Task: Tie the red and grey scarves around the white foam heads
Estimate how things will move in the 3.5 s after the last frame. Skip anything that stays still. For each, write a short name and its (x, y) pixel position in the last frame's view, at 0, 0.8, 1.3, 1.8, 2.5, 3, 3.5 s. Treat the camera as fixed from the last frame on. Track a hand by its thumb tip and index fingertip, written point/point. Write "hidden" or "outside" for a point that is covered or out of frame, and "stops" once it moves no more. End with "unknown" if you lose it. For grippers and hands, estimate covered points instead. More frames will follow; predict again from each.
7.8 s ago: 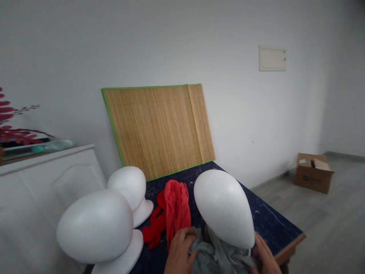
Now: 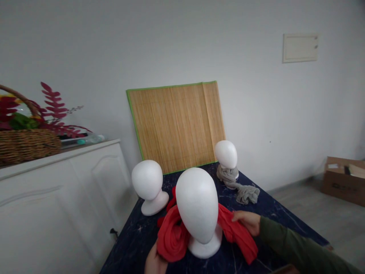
white foam head: (198, 207) (198, 207) (198, 207) (198, 207) (189, 203) (227, 188) (240, 168)
coral red scarf: (176, 232) (195, 253) (195, 256) (195, 253) (197, 249) (231, 230) (240, 194)
left hand: (163, 237)/(169, 232) (198, 254)/(196, 233) (203, 251)/(206, 232) (206, 240)/(206, 230) (190, 264)/(199, 244) (224, 246)/(234, 231) (193, 217)/(193, 208)
right hand: (232, 223)/(226, 226) (206, 245)/(205, 239) (197, 242)/(197, 245) outside/(200, 258) (214, 243)/(214, 225) (238, 227)/(232, 225) (246, 196)/(245, 194)

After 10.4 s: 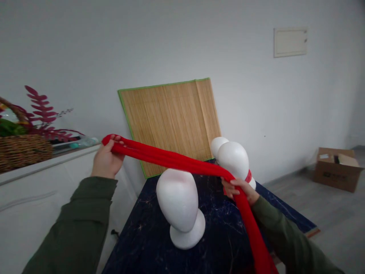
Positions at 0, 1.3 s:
deep red knit scarf: (197, 167) (190, 245)
left hand: (115, 141)/(116, 138) (198, 254)/(199, 237)
right hand: (231, 182)/(224, 182) (196, 239)/(191, 229)

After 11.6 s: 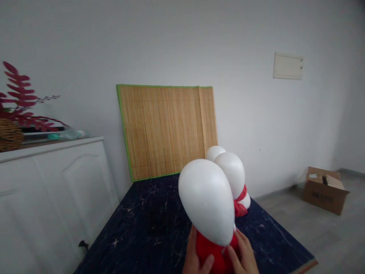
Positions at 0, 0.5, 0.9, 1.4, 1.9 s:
white foam head: (208, 203) (184, 192) stops
deep red knit scarf: (214, 253) (182, 234) (179, 231) (178, 240) (187, 234)
left hand: (209, 252)/(198, 224) (178, 226)/(174, 213) (175, 228)/(173, 220) (172, 228)/(176, 223) (123, 226)/(130, 219)
right hand: (230, 248)/(231, 232) (193, 239)/(191, 225) (172, 272)/(167, 261) (191, 221)/(193, 231) (217, 207)/(219, 210)

